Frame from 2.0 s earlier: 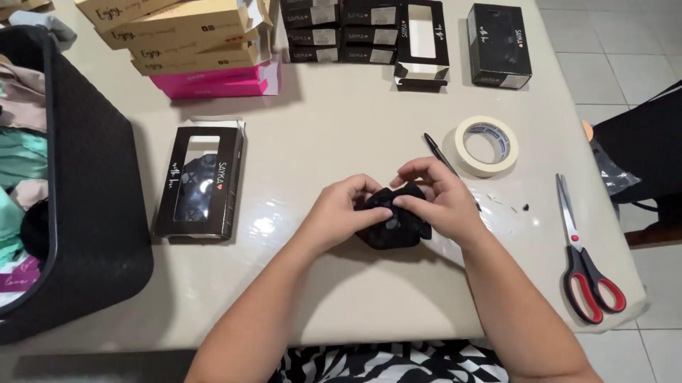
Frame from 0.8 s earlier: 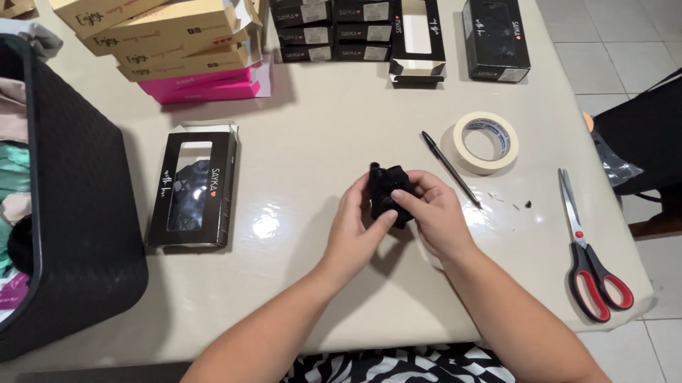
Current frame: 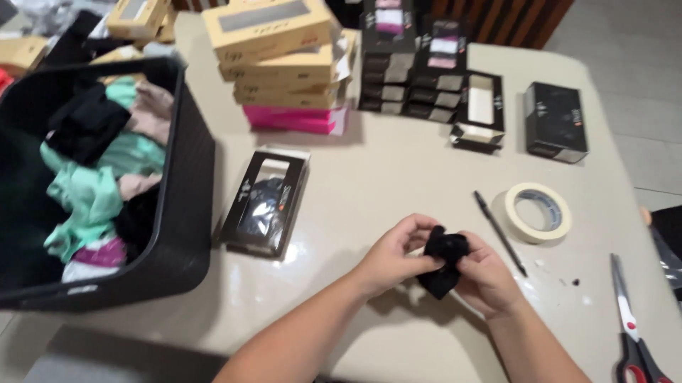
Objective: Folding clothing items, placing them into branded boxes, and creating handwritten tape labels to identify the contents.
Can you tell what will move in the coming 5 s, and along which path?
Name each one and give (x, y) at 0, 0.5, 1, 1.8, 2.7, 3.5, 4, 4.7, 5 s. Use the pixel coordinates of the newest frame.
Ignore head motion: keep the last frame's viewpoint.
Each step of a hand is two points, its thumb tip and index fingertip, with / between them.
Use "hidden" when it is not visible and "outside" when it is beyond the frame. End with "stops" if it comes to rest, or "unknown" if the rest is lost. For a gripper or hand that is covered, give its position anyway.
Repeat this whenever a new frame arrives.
black folded underwear: (442, 261) (446, 248) (451, 246) (442, 253) (567, 172) (482, 168) (462, 199) hidden hidden
black SAYKA window box: (266, 202) (268, 195) (371, 249) (373, 266) (434, 215) (433, 217) (439, 230) (447, 230) (446, 225)
left hand: (443, 263)/(440, 226) (288, 192)/(248, 175) (370, 241)/(338, 193) (378, 207)/(370, 209) (425, 167)/(453, 151) (427, 182)/(460, 152) (461, 200)/(485, 161) (476, 202)/(488, 160) (470, 195)/(483, 153)
right hand: (453, 261)/(453, 246) (455, 237)/(454, 240) (460, 236)/(461, 239) (446, 240)/(448, 244) (596, 175)/(594, 151) (495, 181)/(500, 169) (476, 212)/(469, 204) (484, 206)/(462, 207) (485, 225)/(476, 208)

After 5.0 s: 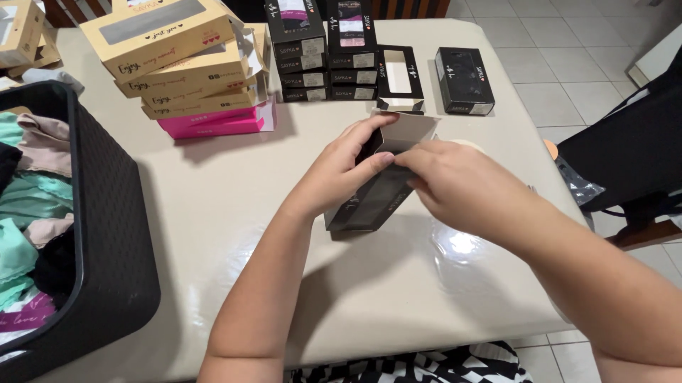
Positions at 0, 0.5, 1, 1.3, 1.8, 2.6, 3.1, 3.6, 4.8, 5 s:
black SAYKA window box: (375, 187) (373, 187) (380, 185) (419, 187) (423, 186) (416, 186) stops
left hand: (389, 154)/(393, 115) (381, 154)/(383, 113) (371, 150)/(370, 137) (398, 164)/(381, 162) (406, 169)/(415, 151) (407, 172)/(416, 158) (401, 172)/(415, 158) (402, 161)/(417, 151) (400, 163)/(407, 154) (395, 166)/(406, 157)
right hand: (409, 179)/(400, 166) (407, 171)/(393, 157) (416, 159)/(417, 153) (458, 164)/(470, 142) (461, 166)/(465, 163) (444, 174)/(445, 169) (431, 177)/(433, 162) (437, 168)/(434, 155) (438, 172)/(432, 159) (435, 175)/(434, 160)

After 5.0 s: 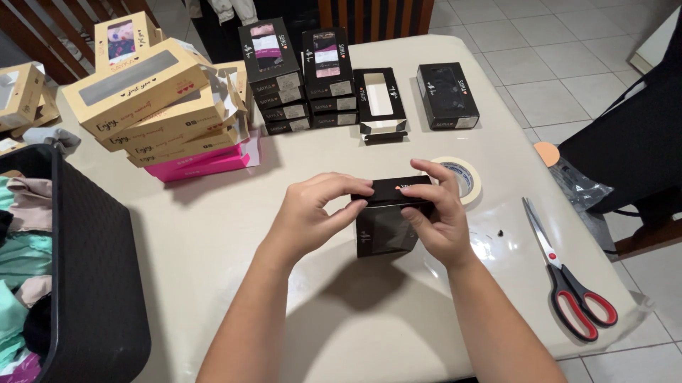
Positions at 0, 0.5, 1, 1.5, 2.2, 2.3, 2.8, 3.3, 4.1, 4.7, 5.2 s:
black SAYKA window box: (387, 218) (386, 222) (386, 215) (385, 207) (386, 204) (379, 205) (346, 174) (355, 178) (446, 78) (435, 89) (435, 89)
left hand: (362, 200)/(371, 191) (372, 231)/(367, 217) (374, 219)/(371, 204) (369, 200)/(369, 191) (366, 188)/(374, 177) (357, 180)/(361, 168) (300, 151)/(285, 144) (323, 162)/(310, 161) (306, 222)/(299, 193) (215, 213)/(206, 199) (186, 207)/(182, 202)
right hand: (407, 205)/(403, 190) (398, 215)/(392, 206) (401, 202)/(392, 192) (425, 191)/(422, 183) (421, 188)/(426, 155) (402, 197)/(418, 153) (387, 211)/(390, 185) (383, 214)/(392, 170) (487, 114)/(488, 120) (474, 96)/(488, 87) (226, 136)/(214, 111)

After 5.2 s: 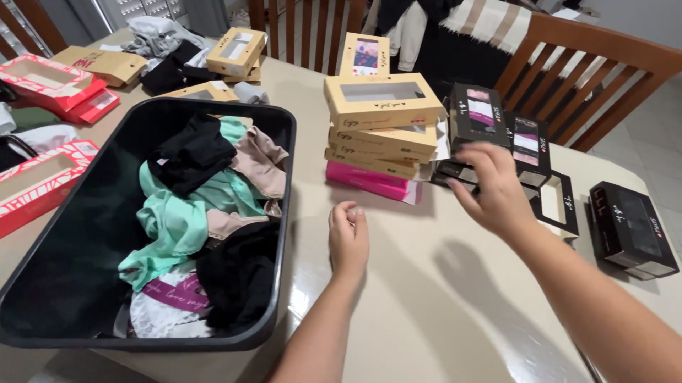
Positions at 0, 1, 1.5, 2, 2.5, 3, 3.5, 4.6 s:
stack of tan and pink boxes: (384, 135) (386, 146) (454, 195) (524, 202) stops
tan box of floral underwear: (365, 55) (365, 55) (365, 55) (365, 55) (365, 55) (365, 55) (367, 62) (402, 232)
left hand: (357, 213)/(353, 207) (322, 166)/(325, 159) (320, 167)/(340, 174) (324, 168)/(342, 176) (405, 266)/(393, 277) (389, 276)/(386, 281) (390, 269)/(380, 272) (341, 212)/(354, 222)
right hand: (450, 180)/(458, 156) (402, 209)/(407, 201) (473, 259)/(471, 253) (527, 265)/(531, 262) (442, 316)/(441, 304) (357, 124)/(367, 89) (366, 90)/(363, 79) (409, 249)/(451, 204)

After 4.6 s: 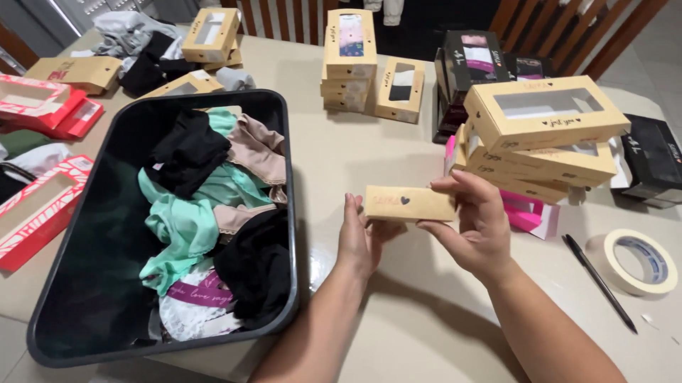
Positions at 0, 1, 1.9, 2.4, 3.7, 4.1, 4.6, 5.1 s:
tan box of floral underwear: (410, 204) (369, 190) (419, 220) (414, 218) (412, 218) (411, 218) (417, 226) (438, 221)
left hand: (344, 193)/(360, 200) (383, 207)/(352, 183) (409, 235)/(402, 207) (414, 229)/(416, 211) (411, 229)/(419, 229) (411, 229)/(419, 229) (423, 244)/(427, 240) (413, 245)/(429, 236)
right hand: (420, 223)/(458, 170) (428, 218)/(444, 185) (448, 209)/(452, 194) (435, 223)/(435, 212) (436, 223)/(431, 212) (435, 222)/(430, 211) (445, 248)/(437, 229) (601, 306)/(585, 283)

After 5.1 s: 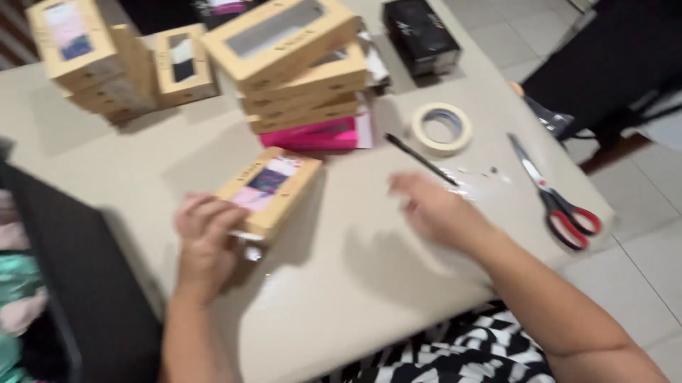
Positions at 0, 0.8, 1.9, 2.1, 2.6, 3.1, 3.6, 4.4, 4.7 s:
tan box of floral underwear: (266, 191) (267, 212) stops
black pen: (422, 160) (429, 187) (525, 190) (515, 222) (506, 231) (503, 226) (511, 232) stops
roll of masking tape: (441, 129) hidden (436, 256) (432, 262) (422, 270) (422, 271) (433, 275) stops
left hand: (239, 229)/(243, 214) (433, 251)/(438, 195) (440, 279)/(431, 248) (444, 278)/(424, 251) (447, 282)/(427, 253) (447, 284)/(427, 254) (449, 298)/(431, 266) stops
right hand: (411, 204)/(393, 192) (457, 210)/(451, 186) (486, 213)/(490, 197) (470, 241)/(467, 238) (462, 253)/(461, 248) (462, 253)/(463, 248) (469, 254)/(471, 251) stops

